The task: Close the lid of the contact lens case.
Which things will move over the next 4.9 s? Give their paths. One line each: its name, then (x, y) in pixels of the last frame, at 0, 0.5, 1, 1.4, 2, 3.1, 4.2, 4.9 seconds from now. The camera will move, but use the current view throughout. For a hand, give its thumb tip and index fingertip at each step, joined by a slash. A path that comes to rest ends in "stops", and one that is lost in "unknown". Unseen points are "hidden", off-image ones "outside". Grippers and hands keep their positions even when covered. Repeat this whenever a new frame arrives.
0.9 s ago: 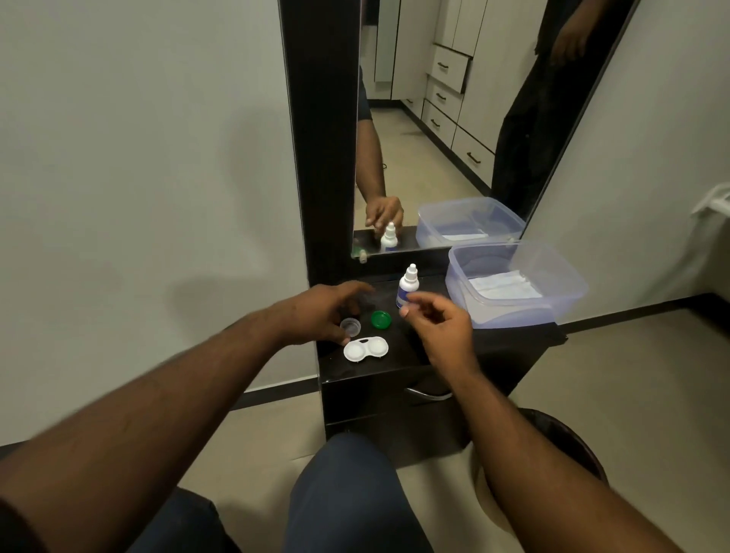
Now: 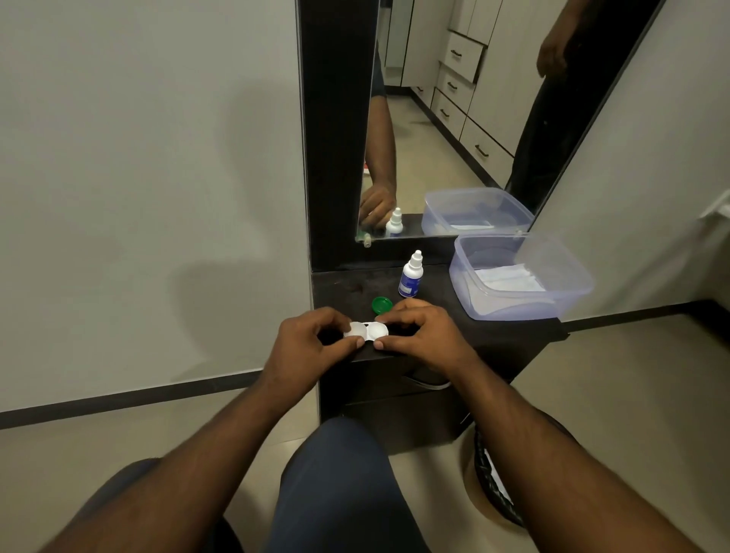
green lens case cap: (382, 304) (382, 304) (382, 304) (382, 304) (382, 304) (395, 317) (379, 327) (377, 329)
left hand: (360, 341)/(353, 331) (362, 345)/(356, 325) (344, 341)/(354, 317) (367, 338)/(360, 324) (366, 335)/(360, 317) (370, 339)/(361, 320) (371, 337)/(361, 319) (362, 340)/(359, 317)
right hand: (376, 344)/(374, 318) (375, 344)/(373, 321) (375, 343)/(374, 321) (375, 342)/(373, 320) (375, 342)/(374, 319) (398, 331)/(398, 320) (385, 342)/(378, 317) (377, 348)/(380, 327)

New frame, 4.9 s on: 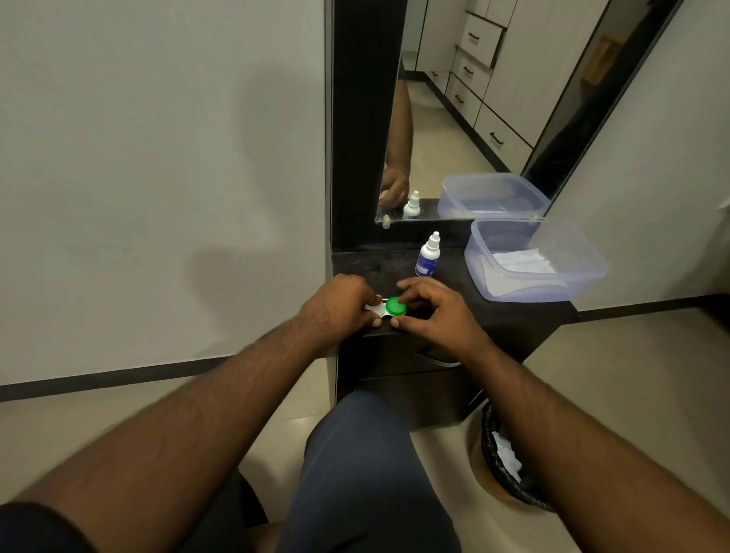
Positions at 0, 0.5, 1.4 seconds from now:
right hand: (395, 323)/(398, 304) (395, 322)/(389, 291) (393, 319)/(389, 296)

